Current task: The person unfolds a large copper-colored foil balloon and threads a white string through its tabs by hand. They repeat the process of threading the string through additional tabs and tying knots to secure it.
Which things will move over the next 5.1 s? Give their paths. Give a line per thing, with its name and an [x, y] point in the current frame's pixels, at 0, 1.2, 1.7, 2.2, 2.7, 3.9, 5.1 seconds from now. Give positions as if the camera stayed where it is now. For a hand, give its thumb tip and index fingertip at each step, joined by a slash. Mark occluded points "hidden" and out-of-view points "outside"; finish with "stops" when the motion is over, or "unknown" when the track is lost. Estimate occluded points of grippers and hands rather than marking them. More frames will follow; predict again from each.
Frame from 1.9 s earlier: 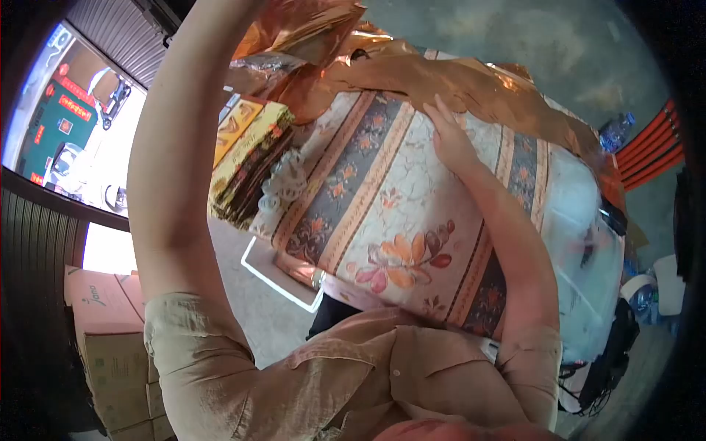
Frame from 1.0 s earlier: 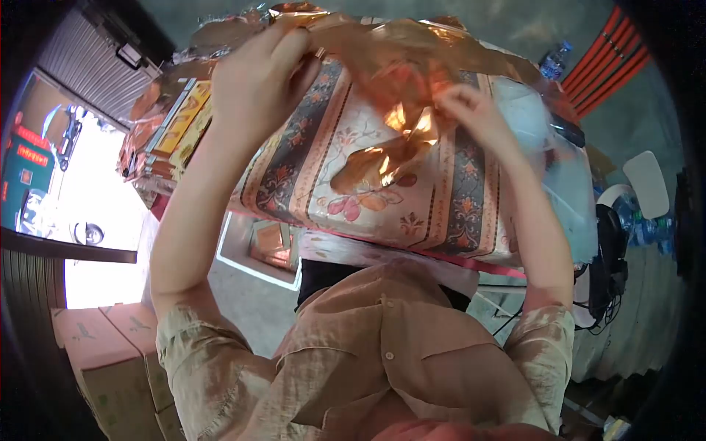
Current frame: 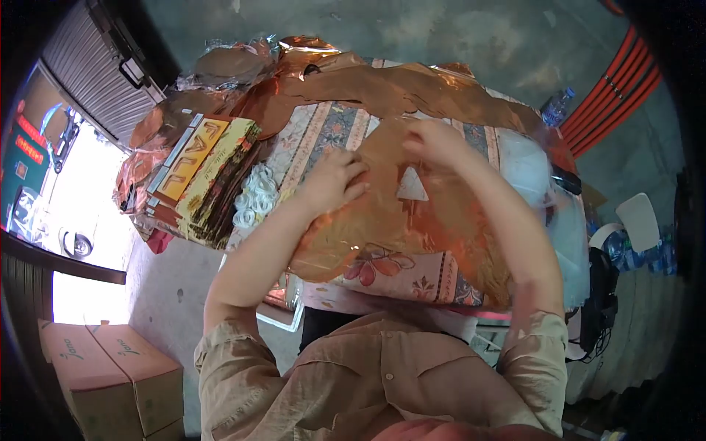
white ribbon string: hidden hidden hidden hidden [349, 305] [452, 261] [423, 234]
left hand: [364, 186]/[364, 166] [320, 151]/[320, 136] [344, 310]/[345, 304] [360, 316]/[360, 312] [333, 307]/[333, 305] [242, 270]/[231, 217] [420, 233]/[426, 214]
right hand: [408, 145]/[411, 137] [380, 129]/[383, 119] [438, 267]/[440, 259] [419, 306]/[423, 302] [391, 314]/[390, 302] [528, 145]/[517, 161] [469, 258]/[464, 257]

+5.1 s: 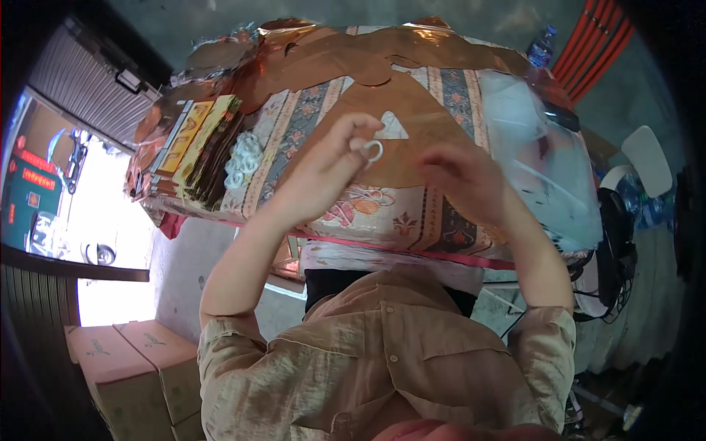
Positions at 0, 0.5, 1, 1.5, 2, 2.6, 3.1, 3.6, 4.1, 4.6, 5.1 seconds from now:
white ribbon string: [373, 150] [406, 149] [408, 168] [404, 146] [398, 144] [397, 161] [392, 168] [385, 164] [387, 168] [304, 157] hidden
left hand: [366, 148]/[374, 131] [401, 178]/[401, 173] [388, 155]/[389, 167] [394, 152]/[402, 167] [383, 155]/[400, 156] [395, 182]/[400, 182] [382, 168]/[387, 162] [374, 158]/[374, 155] [379, 166]/[378, 157] [296, 160]/[294, 156] [245, 139]/[247, 127]
right hand: [428, 170]/[427, 174] [414, 141]/[401, 135] [418, 174]/[406, 174] [413, 152]/[401, 154] [406, 154]/[399, 142] [401, 169]/[398, 170] [397, 173]/[394, 179] [392, 158]/[389, 163] [392, 158]/[388, 159] [395, 177]/[387, 175] [410, 179]/[402, 177]

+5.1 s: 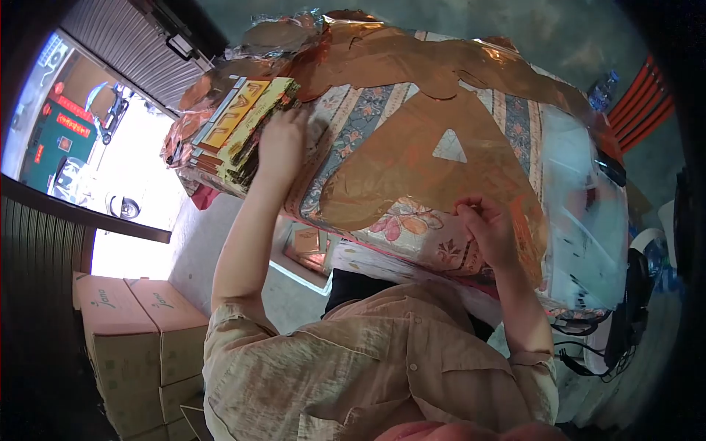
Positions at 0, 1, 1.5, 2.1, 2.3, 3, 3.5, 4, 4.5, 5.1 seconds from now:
white ribbon string: hidden hidden hidden [395, 262] [388, 258] [427, 220] [491, 148] [357, 167] [353, 202] [420, 201]
left hand: [301, 129]/[304, 117] [379, 264]/[380, 261] [388, 264]/[386, 262] [383, 258]/[381, 253] [386, 257]/[383, 251] [444, 248]/[458, 218] [340, 166]/[329, 183] [156, 135]/[168, 139] [345, 175]/[358, 183] [424, 207]/[418, 209]
right hand: [465, 208]/[457, 204] [523, 343]/[539, 321] [457, 292]/[458, 287] [406, 268]/[407, 266] [394, 257]/[397, 255] [456, 205]/[443, 198] unknown

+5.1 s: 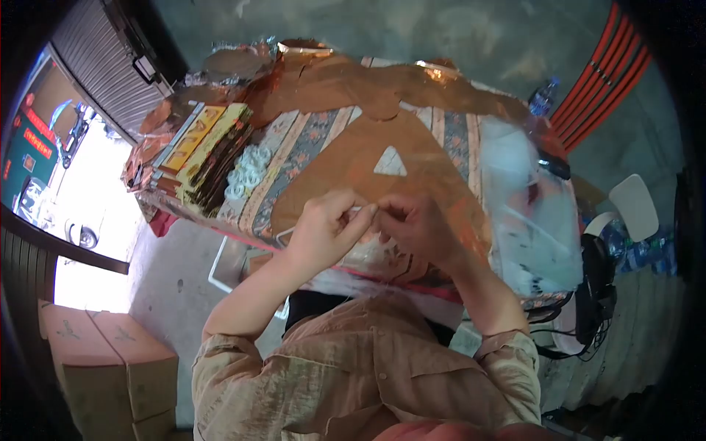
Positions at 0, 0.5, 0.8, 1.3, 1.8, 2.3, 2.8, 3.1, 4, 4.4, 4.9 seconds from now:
white ribbon string: [362, 208] [392, 212] [398, 217] [400, 222] [413, 188] [397, 191] [406, 181] [396, 191] [407, 187] [396, 193] [362, 205]
left hand: [365, 213]/[360, 216] [382, 221]/[386, 235] [396, 241]/[392, 242] [394, 225]/[392, 233] [407, 204]/[409, 213] [387, 184]/[391, 196] [400, 204]/[409, 205] [387, 197]/[384, 195] [393, 194]/[400, 185] [386, 203]/[386, 201] [354, 211]/[355, 209]
right hand: [378, 214]/[375, 219] [406, 199]/[392, 206] [403, 205]/[395, 199] [411, 223]/[404, 223] [422, 192]/[410, 195] [409, 202]/[400, 196] [413, 191]/[402, 188] [400, 200]/[394, 197] [418, 185]/[408, 188] [408, 191]/[400, 195] [373, 207]/[371, 203]

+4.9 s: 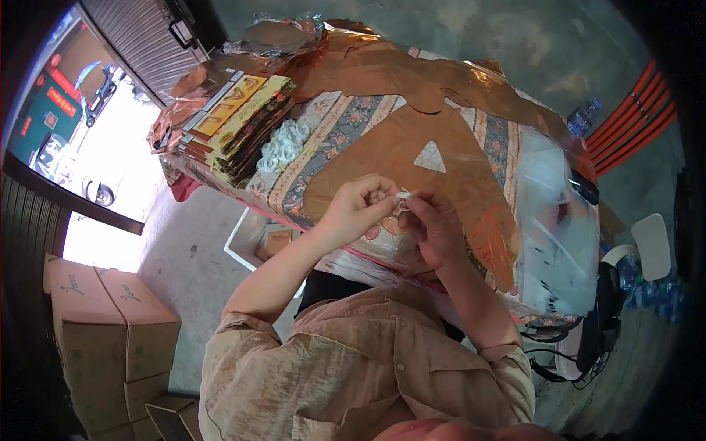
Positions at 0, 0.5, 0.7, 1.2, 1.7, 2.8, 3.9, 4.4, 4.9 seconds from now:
white ribbon string: [403, 197] [399, 204] [345, 178] [273, 163] hidden hidden hidden hidden hidden
left hand: [394, 202]/[394, 200] [389, 213]/[388, 205] [332, 183]/[330, 177] [263, 174]/[265, 160] [296, 194]/[301, 182] [314, 272]/[324, 242] [350, 265]/[351, 265] [356, 260]/[356, 261] [358, 260]/[359, 259]
right hand: [414, 200]/[413, 197] [405, 210]/[398, 203] [427, 206]/[418, 196] [554, 428]/[566, 396] outside/[559, 424] [457, 333]/[454, 321] [378, 275]/[378, 274] [370, 271]/[369, 267] [373, 273]/[377, 274]

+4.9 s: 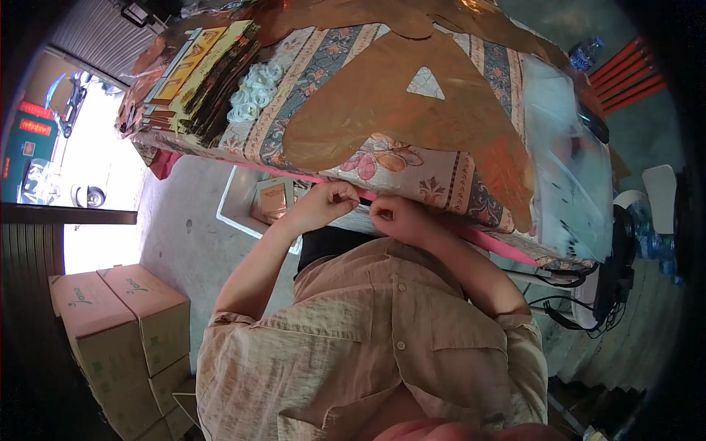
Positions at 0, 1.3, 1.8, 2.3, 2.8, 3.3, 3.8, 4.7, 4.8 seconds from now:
white ribbon string: [364, 206] [459, 121] [391, 124] [346, 200] [407, 171] [431, 159] [433, 205] [440, 181] [435, 201]
left hand: [355, 206]/[356, 205] [237, 122]/[238, 128] [107, 134]/[121, 135] [128, 129]/[135, 136] [398, 174]/[405, 153] [429, 201]/[431, 193] [428, 198]/[428, 190] [433, 199]/[430, 200] [423, 177]/[424, 182]
right hand: [374, 219]/[378, 219] [676, 241]/[675, 237] [655, 229]/[651, 226] [564, 250]/[558, 239] [419, 179]/[417, 170] [446, 163]/[438, 159] [443, 214]/[441, 218] [451, 189]/[445, 173] [453, 222]/[442, 207]

